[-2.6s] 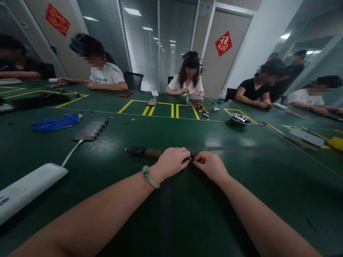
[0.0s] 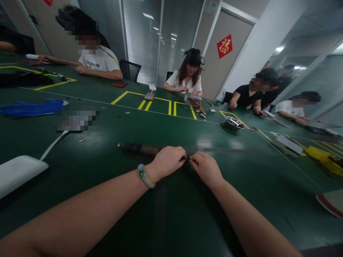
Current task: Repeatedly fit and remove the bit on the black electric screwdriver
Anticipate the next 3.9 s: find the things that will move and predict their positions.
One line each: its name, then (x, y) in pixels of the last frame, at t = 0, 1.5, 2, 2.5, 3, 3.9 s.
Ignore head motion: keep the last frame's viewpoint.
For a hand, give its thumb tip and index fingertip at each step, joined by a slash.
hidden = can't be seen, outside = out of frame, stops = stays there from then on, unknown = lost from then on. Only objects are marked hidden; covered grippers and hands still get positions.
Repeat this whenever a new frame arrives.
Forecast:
black electric screwdriver with cord: (153, 151) (256, 170) (245, 168) (245, 168) (245, 168) (253, 166)
left hand: (184, 161)/(184, 159) (189, 171)/(188, 154) unknown
right hand: (191, 160)/(190, 162) (283, 195)/(287, 202) (161, 174)/(157, 154) (151, 180)/(147, 164) (152, 181)/(148, 165) (255, 177)/(273, 169)

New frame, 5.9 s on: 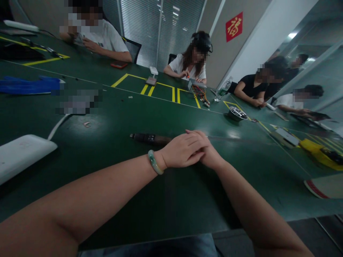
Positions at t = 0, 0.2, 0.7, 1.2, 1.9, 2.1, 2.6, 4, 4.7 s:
black electric screwdriver with cord: (163, 141) (165, 141) (170, 143) (179, 144) (177, 144) (176, 144) (171, 143) (256, 148) (258, 147)
left hand: (203, 156)/(209, 149) (199, 152)/(201, 142) (196, 154)/(196, 148) (196, 152)/(195, 150) (198, 153)/(196, 150) (197, 152)/(195, 150) (196, 152)/(194, 149) (197, 156)/(196, 142) (189, 159)/(195, 144)

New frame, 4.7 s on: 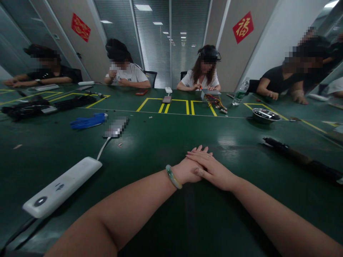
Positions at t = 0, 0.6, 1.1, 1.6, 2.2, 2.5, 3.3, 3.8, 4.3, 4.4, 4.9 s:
black electric screwdriver with cord: (297, 157) (297, 157) (297, 157) (299, 157) (292, 150) (239, 140) (189, 152) (187, 155) (175, 155) (175, 155) (174, 153)
left hand: (209, 173)/(214, 156) (210, 173)/(213, 156) (214, 167)/(214, 154) (214, 168)/(214, 154) (214, 168)/(215, 153) (223, 173)/(235, 165) (216, 162)/(227, 151) (216, 165)/(217, 149) (194, 162)/(196, 154) (193, 161)/(195, 155) (203, 160)/(202, 156)

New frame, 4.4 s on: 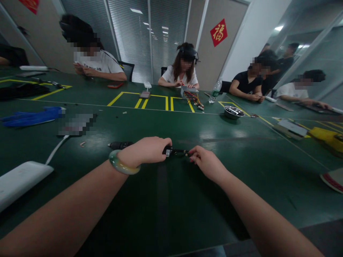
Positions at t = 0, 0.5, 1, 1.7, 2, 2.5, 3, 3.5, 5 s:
black electric screwdriver with cord: (144, 149) (143, 148) (143, 147) (142, 147) (143, 147) (143, 147) (153, 146) (265, 149) (258, 149)
left hand: (167, 155)/(170, 149) (177, 154)/(176, 150) (179, 154)/(176, 151) (179, 154)/(176, 152) (179, 154)/(177, 151) (179, 155)/(178, 148) (182, 153)/(183, 144) (185, 157)/(186, 143) (176, 162)/(184, 151)
right hand: (193, 156)/(190, 154) (190, 151)/(188, 150) (186, 152)/(183, 152) (184, 153)/(181, 152) (183, 153)/(182, 153) (183, 152)/(181, 152) (194, 142)/(193, 142) (292, 172)/(290, 172) (152, 164)/(144, 154)

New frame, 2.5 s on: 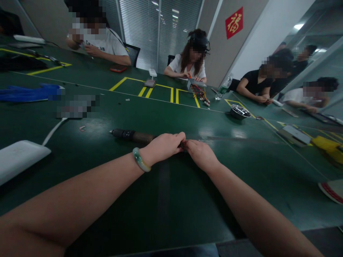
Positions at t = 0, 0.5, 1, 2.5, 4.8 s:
black electric screwdriver with cord: (148, 138) (158, 138) (268, 153) (270, 153) (151, 148)
left hand: (183, 150)/(182, 142) (188, 149)/(189, 139) (190, 153)/(191, 139) (179, 157)/(188, 146) (201, 161)/(211, 153)
right hand: (187, 147)/(185, 147) (199, 139)/(197, 138) (292, 178)/(290, 178) (156, 157)/(148, 145) (186, 149)/(181, 138)

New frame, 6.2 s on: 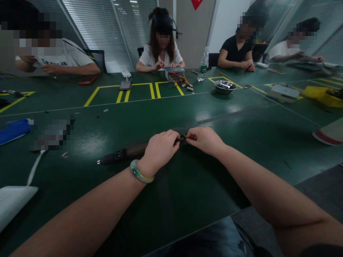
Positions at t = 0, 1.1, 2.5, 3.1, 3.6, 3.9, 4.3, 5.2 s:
black electric screwdriver with cord: (140, 151) (136, 151) (136, 151) (138, 152) (137, 153) (137, 152) (135, 151) (245, 125)
left hand: (178, 142)/(179, 139) (178, 142)/(177, 139) (178, 142)/(177, 140) (178, 141)/(179, 136) (177, 141)/(178, 137) (178, 141)/(178, 137) (178, 143)/(179, 138) (182, 146)/(180, 132)
right hand: (188, 140)/(187, 140) (185, 141)/(185, 141) (186, 141)/(185, 140) (185, 139)/(185, 140) (184, 139)/(184, 139) (184, 139)/(183, 139) (184, 138)/(183, 138) (279, 136)/(276, 139)

